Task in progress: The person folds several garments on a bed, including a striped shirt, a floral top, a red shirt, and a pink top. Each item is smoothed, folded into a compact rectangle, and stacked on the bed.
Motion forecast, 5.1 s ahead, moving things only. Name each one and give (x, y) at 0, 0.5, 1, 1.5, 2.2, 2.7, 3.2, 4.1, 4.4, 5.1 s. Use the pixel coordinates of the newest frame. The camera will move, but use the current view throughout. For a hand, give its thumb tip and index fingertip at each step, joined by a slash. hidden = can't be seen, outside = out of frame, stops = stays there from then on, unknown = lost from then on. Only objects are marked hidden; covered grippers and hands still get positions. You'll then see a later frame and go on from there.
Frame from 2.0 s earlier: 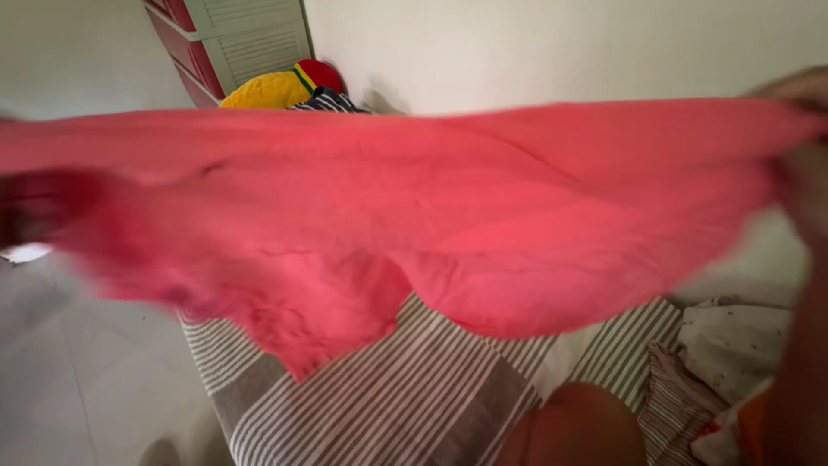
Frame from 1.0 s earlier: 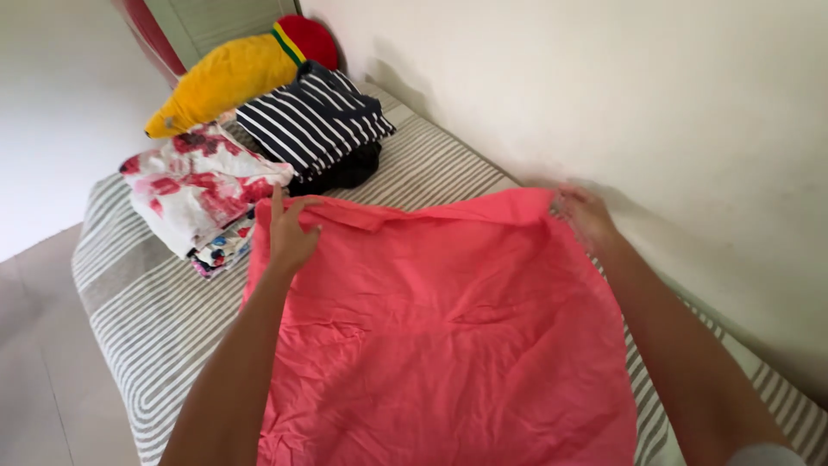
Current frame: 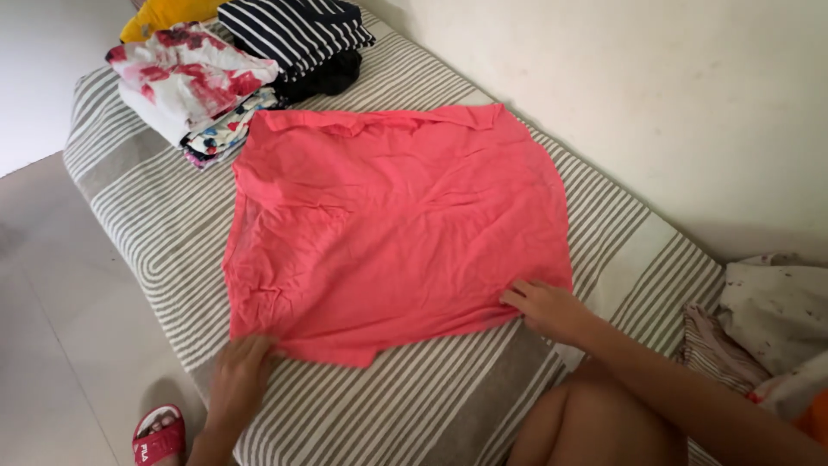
coral red shirt: (401, 233) (402, 235) (395, 194) (395, 207) (398, 235) (398, 232) (398, 232) (395, 239) (395, 241) (384, 250)
left hand: (278, 355)/(275, 348) (243, 313)/(256, 296) (238, 207)/(242, 207) (223, 277)/(215, 249) (233, 327)/(210, 300) (415, 270)/(407, 245) (292, 283)/(261, 249) (259, 170)/(241, 183) (239, 162)/(228, 166) (249, 287)/(237, 267)
right hand: (529, 320)/(507, 299) (570, 272)/(553, 263) (535, 174)/(533, 172) (560, 232)/(561, 193) (565, 271)/(566, 230) (425, 269)/(420, 245) (521, 233)/(527, 202) (492, 157)/(497, 138) (517, 123)/(510, 132) (542, 236)/(532, 217)

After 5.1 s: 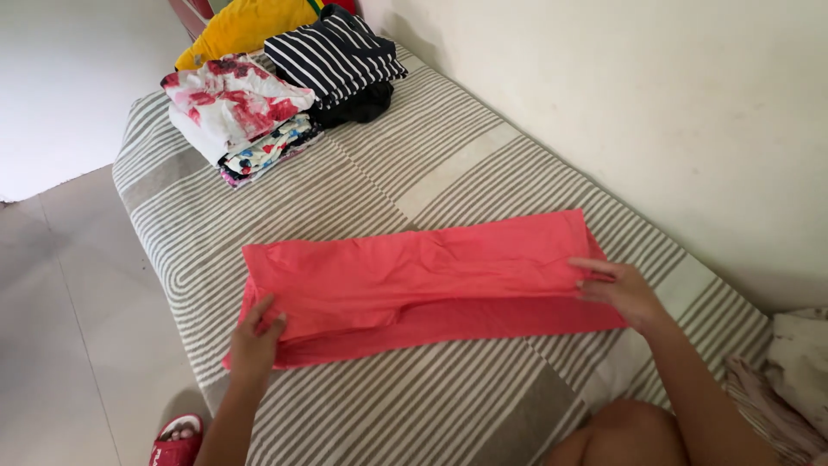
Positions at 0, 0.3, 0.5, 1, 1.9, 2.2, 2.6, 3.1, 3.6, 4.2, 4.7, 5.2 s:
coral red shirt: (420, 287) (421, 291) (422, 293) (424, 298) (426, 297) (414, 297) (387, 299) (375, 304) (445, 293) (388, 304) stops
left hand: (285, 316)/(274, 295) (294, 329)/(274, 303) (296, 333)/(276, 308) (412, 280)/(398, 251) (412, 300)/(397, 269) (514, 310)/(502, 281) (446, 290)/(453, 284) (407, 303)/(386, 273) (404, 329)/(399, 297) (354, 301)/(334, 267) (352, 298)/(332, 257) (373, 285)/(352, 257)
right hand: (585, 282)/(574, 260) (580, 302)/(571, 273) (589, 306)/(579, 274) (435, 273)/(432, 244) (570, 278)/(601, 289) (555, 272)/(560, 234) (485, 305)/(475, 261) (482, 277)/(495, 264) (536, 272)/(541, 245) (429, 281)/(423, 252) (396, 299)/(402, 261) (406, 272)/(417, 240)

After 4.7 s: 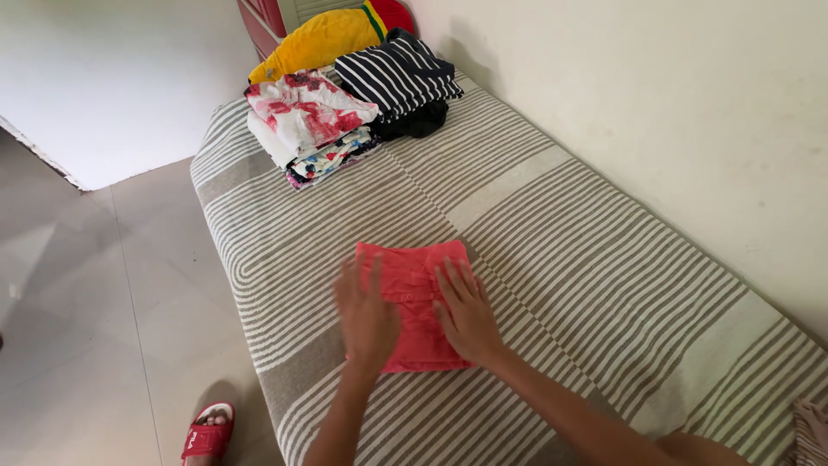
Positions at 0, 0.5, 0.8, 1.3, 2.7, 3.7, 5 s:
coral red shirt: (414, 308) (414, 308) (417, 310) (432, 271) (421, 215) (294, 101) (294, 101)
left hand: (390, 298)/(374, 257) (410, 289)/(391, 260) (388, 322)/(380, 303) (363, 281)/(417, 262) (372, 329)/(402, 309) (367, 329)/(394, 320) (787, 452)/(795, 440)
right hand: (432, 302)/(440, 266) (442, 279)/(454, 249) (451, 288)/(468, 283) (458, 316)/(424, 285) (434, 207)/(435, 182) (386, 157)/(385, 153) outside

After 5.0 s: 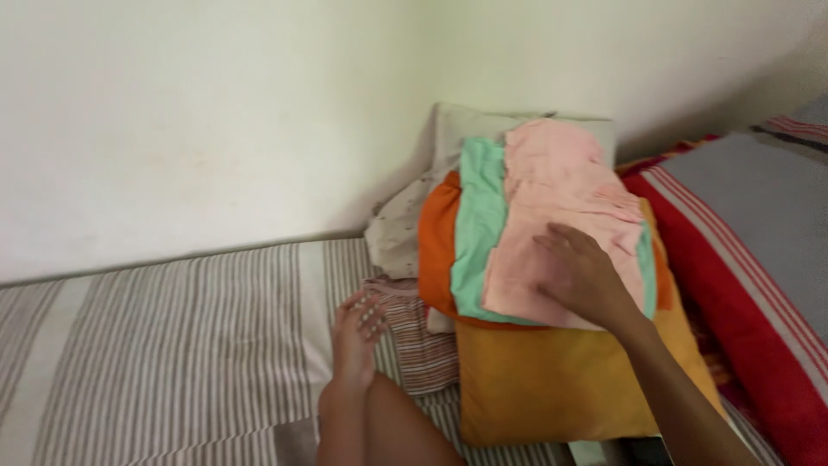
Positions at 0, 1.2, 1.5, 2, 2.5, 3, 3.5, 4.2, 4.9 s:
light pink top: (567, 220) (521, 167) (244, 221) outside outside outside outside outside outside
left hand: (363, 305)/(365, 293) (355, 306)/(356, 290) (257, 326)/(273, 302) outside outside outside outside outside unknown
right hand: (539, 284)/(538, 240) (512, 114)/(513, 110) (171, 56)/(208, 87) (95, 278)/(94, 296) (126, 452)/(108, 430) outside outside outside outside

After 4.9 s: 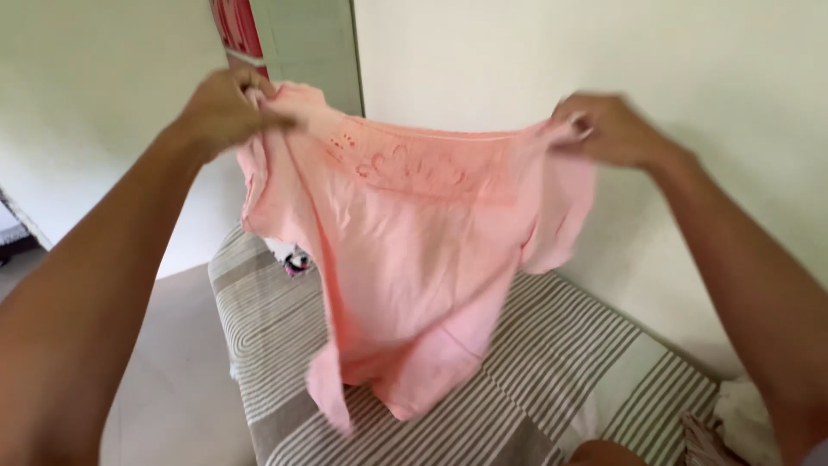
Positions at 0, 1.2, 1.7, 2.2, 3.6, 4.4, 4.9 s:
light pink top: (414, 246) (517, 182) (466, 268) (413, 360) (440, 233) (425, 190) (454, 307)
left hand: (278, 100)/(272, 92) (420, 82)/(423, 74) (343, 295)/(348, 272) (231, 430)/(226, 407) (177, 169)/(178, 173) (261, 196)/(259, 185) (302, 367)/(306, 361)
right hand: (554, 162)/(551, 139) (756, 34)/(740, 31) (467, 143)/(457, 139) (332, 291)/(316, 270) (687, 186)/(674, 178) (653, 172)/(654, 163) (612, 347)/(604, 329)

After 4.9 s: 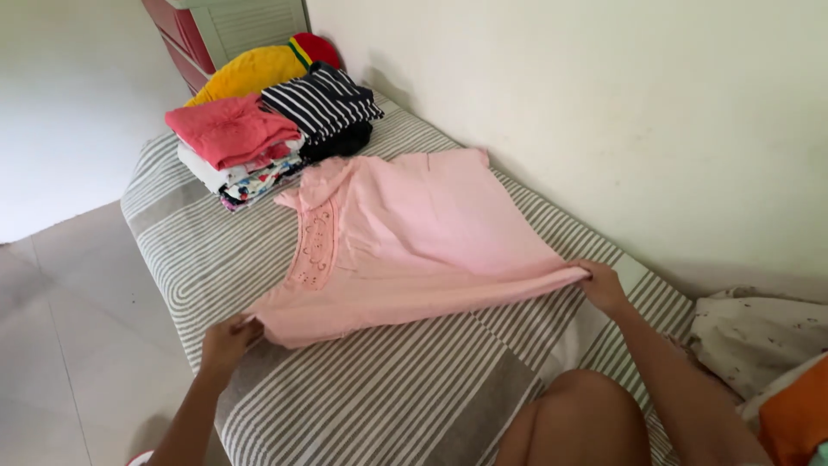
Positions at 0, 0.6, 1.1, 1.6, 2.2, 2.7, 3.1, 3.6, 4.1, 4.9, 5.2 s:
light pink top: (414, 249) (420, 286) (424, 244) (421, 242) (418, 266) (423, 271) (426, 263) (413, 263) (408, 266) (408, 266) (418, 260)
left hand: (252, 325)/(257, 318) (237, 382)/(242, 349) (271, 271)/(275, 271) (274, 284)/(257, 260) (270, 337)/(246, 315) (347, 296)/(343, 279) (376, 284)/(369, 278) (357, 286)/(347, 268) (327, 318)/(301, 291) (323, 300)/(305, 272) (315, 305)/(296, 282)
right hand: (577, 278)/(570, 260) (601, 320)/(587, 310) (566, 248)/(561, 244) (585, 266)/(584, 239) (581, 319)/(572, 298) (573, 301)/(564, 280) (584, 316)/(567, 272) (563, 322)/(560, 275) (528, 301)/(530, 269) (385, 270)/(379, 246) (345, 268)/(348, 254)

